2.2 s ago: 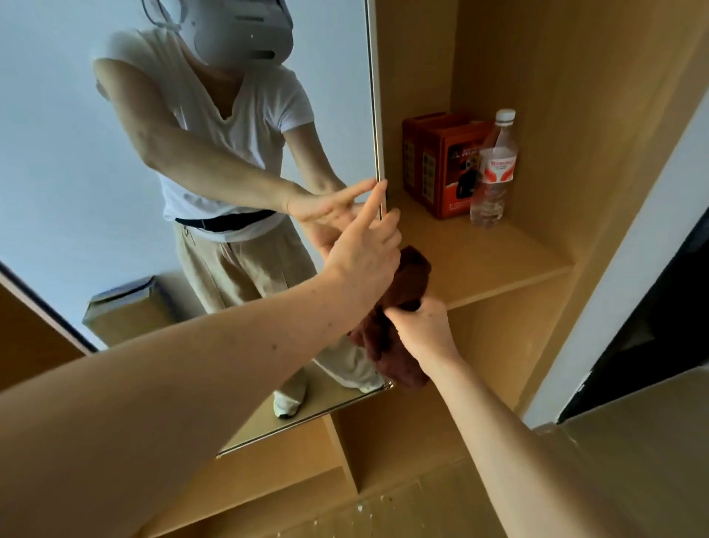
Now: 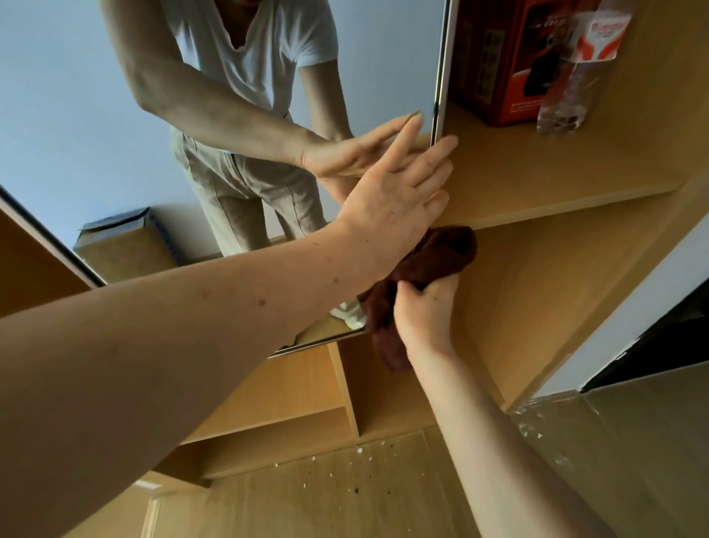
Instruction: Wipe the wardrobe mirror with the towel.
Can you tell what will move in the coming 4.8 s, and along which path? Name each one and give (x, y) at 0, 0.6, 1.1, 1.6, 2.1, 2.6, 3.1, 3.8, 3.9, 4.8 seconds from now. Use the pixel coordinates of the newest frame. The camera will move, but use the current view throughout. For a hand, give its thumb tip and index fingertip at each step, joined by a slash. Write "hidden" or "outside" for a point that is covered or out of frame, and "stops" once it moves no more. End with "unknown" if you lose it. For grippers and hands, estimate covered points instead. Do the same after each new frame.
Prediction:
dark brown towel: (412, 283) (335, 365) (376, 345) (366, 348) (282, 421) (291, 411) (242, 399) (124, 300) (135, 304) (73, 265)
left hand: (436, 186)/(431, 155) (281, 363)/(287, 362) (262, 366)/(262, 351) (263, 369)/(263, 351) (252, 375)/(290, 396) (269, 390)/(291, 389) (213, 382)/(237, 373) (91, 278)/(118, 274) (112, 291)/(127, 279) (67, 247)/(50, 221)
right hand: (405, 283)/(426, 255) (346, 341)/(359, 341) (378, 328)/(389, 321) (374, 332)/(375, 320) (273, 391)/(275, 390) (318, 350)/(317, 340) (318, 344)/(323, 335) (311, 341)/(318, 336) (312, 339)/(318, 335) (210, 322)/(193, 323)

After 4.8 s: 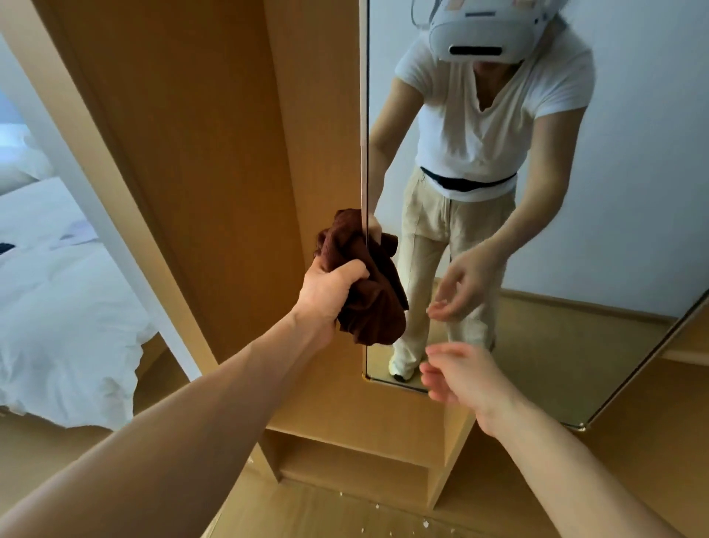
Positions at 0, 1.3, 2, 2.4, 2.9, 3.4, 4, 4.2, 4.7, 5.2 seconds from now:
dark brown towel: (361, 283) (365, 358) (371, 243) (378, 174) (383, 157) (386, 113) outside outside outside outside
left hand: (366, 271)/(358, 249) (383, 354)/(359, 348) (390, 222)/(379, 204) (354, 118)/(375, 103) (301, 161)/(359, 165) (314, 171)/(365, 181) outside outside outside outside
right hand: (430, 357)/(420, 353) (351, 156)/(379, 168) (321, 172)/(333, 171) (251, 93)/(312, 111) (347, 145)/(336, 113) (315, 80)/(330, 49) outside outside outside outside

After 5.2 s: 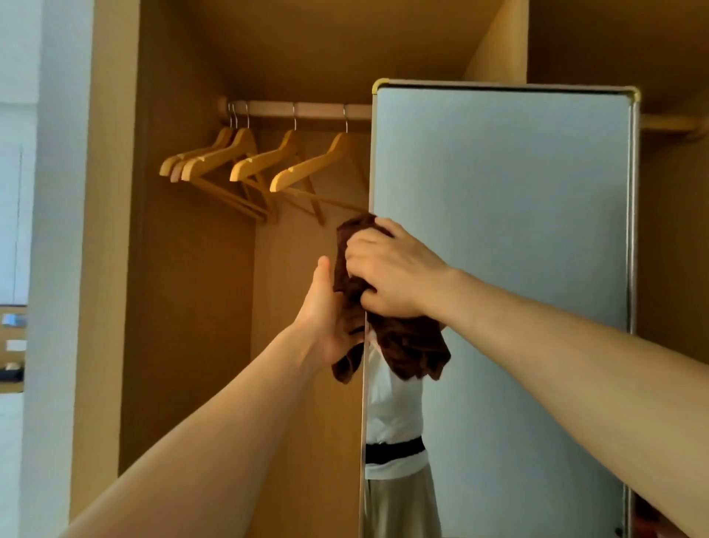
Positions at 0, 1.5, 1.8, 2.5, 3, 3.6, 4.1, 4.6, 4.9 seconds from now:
dark brown towel: (388, 311) (369, 160) (381, 140) (500, 135) (598, 150) (648, 261) outside outside outside
left hand: (331, 257)/(381, 293) (359, 239)/(369, 273) (360, 191)/(361, 222) (503, 109)/(491, 57) (589, 130)/(587, 90) (639, 239)/(625, 210) outside outside unknown
right hand: (354, 287)/(347, 272) (354, 117)/(355, 103) (387, 85)/(384, 75) (493, 94)/(484, 87) (614, 103)/(595, 90) (666, 212)/(639, 202) outside outside outside

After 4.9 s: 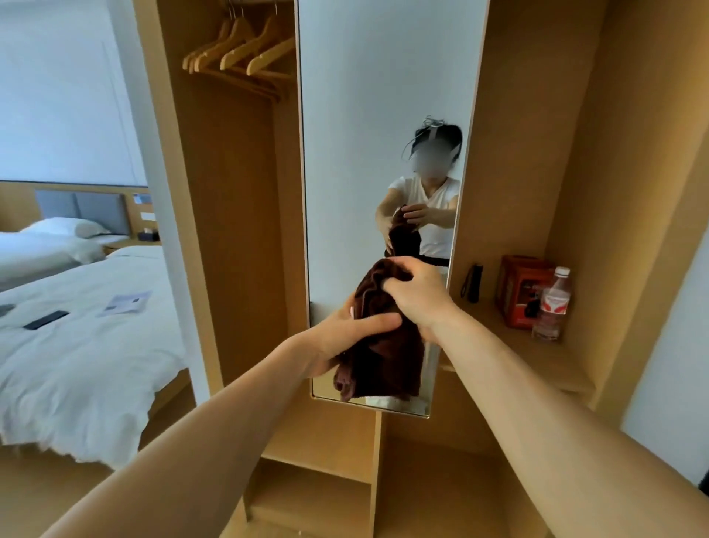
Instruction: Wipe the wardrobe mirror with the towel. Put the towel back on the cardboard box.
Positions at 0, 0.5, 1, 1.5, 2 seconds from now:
dark brown towel: (380, 338) (238, 381) outside outside hidden
left hand: (403, 318)/(392, 302) (242, 362)/(235, 346) outside outside unknown
right hand: (384, 276)/(378, 260) (233, 349)/(245, 314) outside outside unknown

